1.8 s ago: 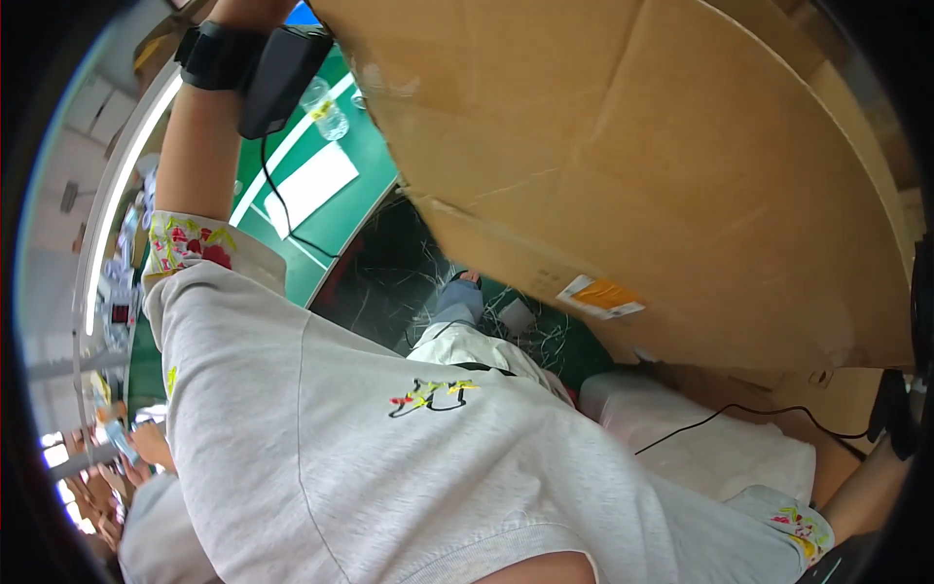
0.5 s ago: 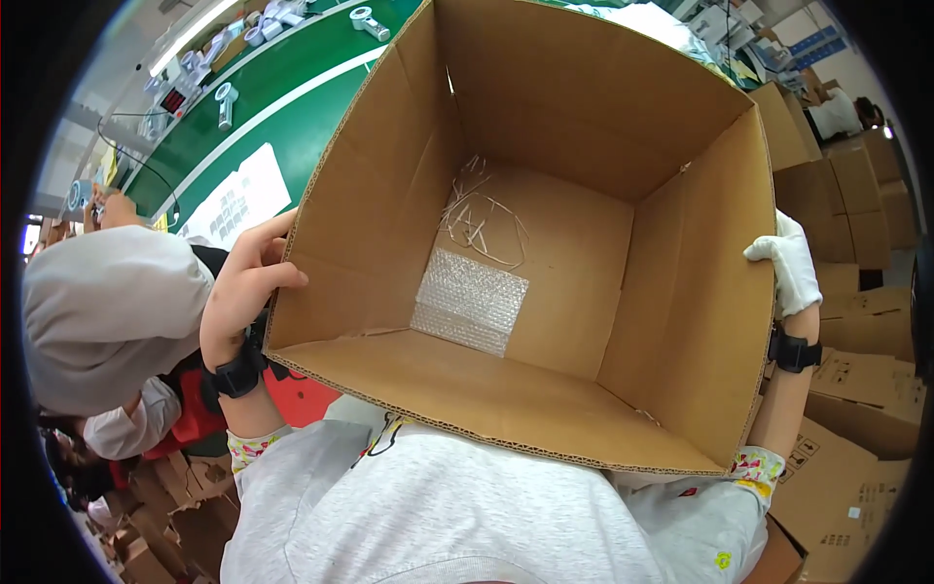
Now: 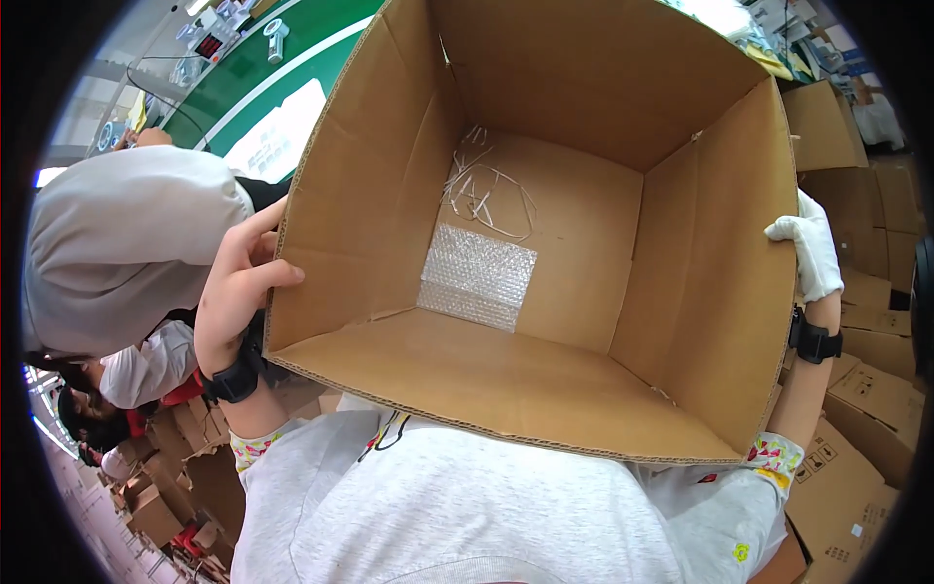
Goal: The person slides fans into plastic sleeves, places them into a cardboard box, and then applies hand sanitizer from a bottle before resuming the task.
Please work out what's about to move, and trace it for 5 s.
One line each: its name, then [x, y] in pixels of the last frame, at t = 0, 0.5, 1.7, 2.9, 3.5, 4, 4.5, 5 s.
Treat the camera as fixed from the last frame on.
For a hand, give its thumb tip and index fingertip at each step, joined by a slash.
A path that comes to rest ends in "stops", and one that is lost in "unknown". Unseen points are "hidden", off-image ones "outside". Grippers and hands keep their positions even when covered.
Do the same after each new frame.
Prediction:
open cardboard box: [540, 241] [572, 211] [650, 58] [712, 36] [712, 36] hidden hidden hidden
clear plastic bottle with white cap: outside outside outside outside outside outside [610, 8] outside
left hand: [292, 276]/[307, 198] [355, 289]/[369, 202] [511, 144]/[505, 127] [626, 222]/[621, 230] outside outside [587, 21]/[596, 4] outside
right hand: [774, 229]/[762, 190] [756, 252]/[752, 230] [602, 186]/[603, 184] [673, 245]/[674, 246] [665, 71]/[649, 85] [677, 66]/[672, 90] unknown

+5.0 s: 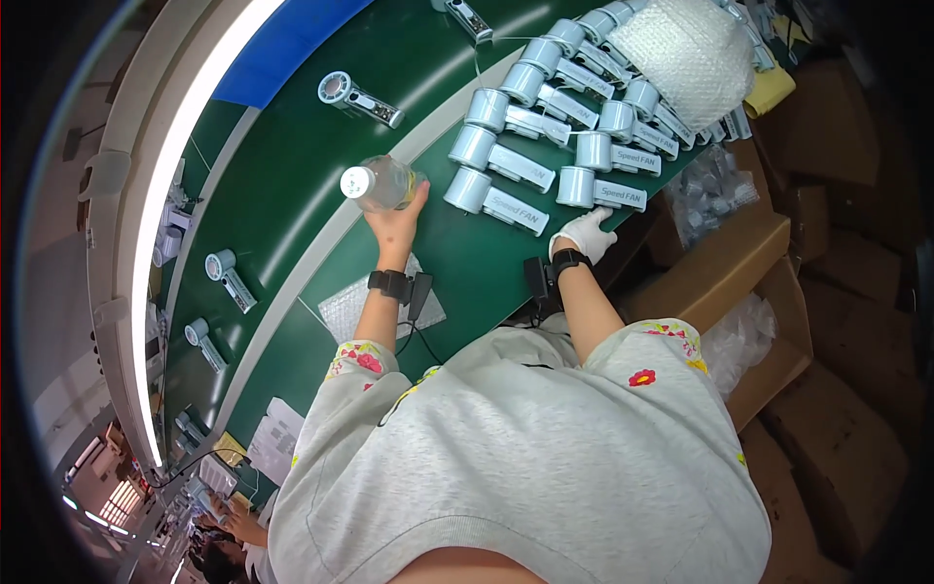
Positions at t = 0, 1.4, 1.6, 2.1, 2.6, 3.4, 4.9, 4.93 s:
light blue handheld fan: [464, 16] outside [444, 13] [433, 16] [643, 86] [348, 231] [281, 391] [281, 391]
light blue handheld fan: [359, 99] [359, 99] [359, 99] [402, 12] [584, 41] [316, 257] [276, 406] [276, 406]
left hand: [428, 189]/[376, 166] [506, 14]/[465, 19] [477, 36]/[445, 46] [457, 48]/[434, 54] [576, 92]/[550, 52] [382, 252]/[362, 251] [302, 184]/[276, 190] [311, 175]/[286, 180]
right hand: [612, 212]/[606, 237] [611, 247]/[586, 248] [610, 247]/[584, 248] [606, 246]/[583, 245] [594, 233]/[575, 227] [575, 205]/[611, 208] [619, 210]/[632, 211] [617, 213]/[630, 214]

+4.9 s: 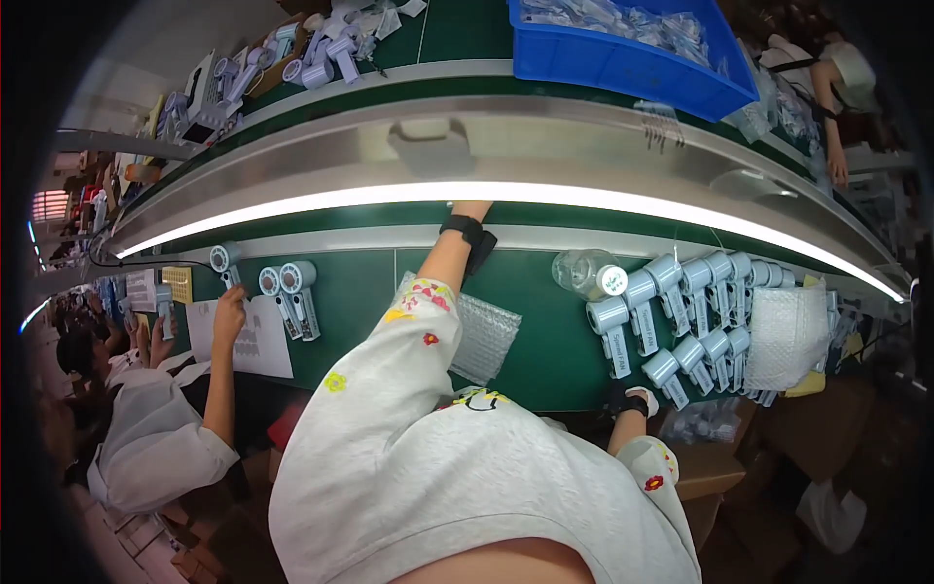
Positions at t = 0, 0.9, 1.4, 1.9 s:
open cardboard box: hidden [598, 387] [587, 344] [587, 344]
left hand: [485, 162]/[461, 142] [459, 415]/[464, 409] [525, 338]/[522, 311] [527, 339]/[521, 331]
right hand: [641, 381]/[650, 389] [596, 398]/[586, 391] [539, 407]/[542, 407] [506, 424]/[502, 420]

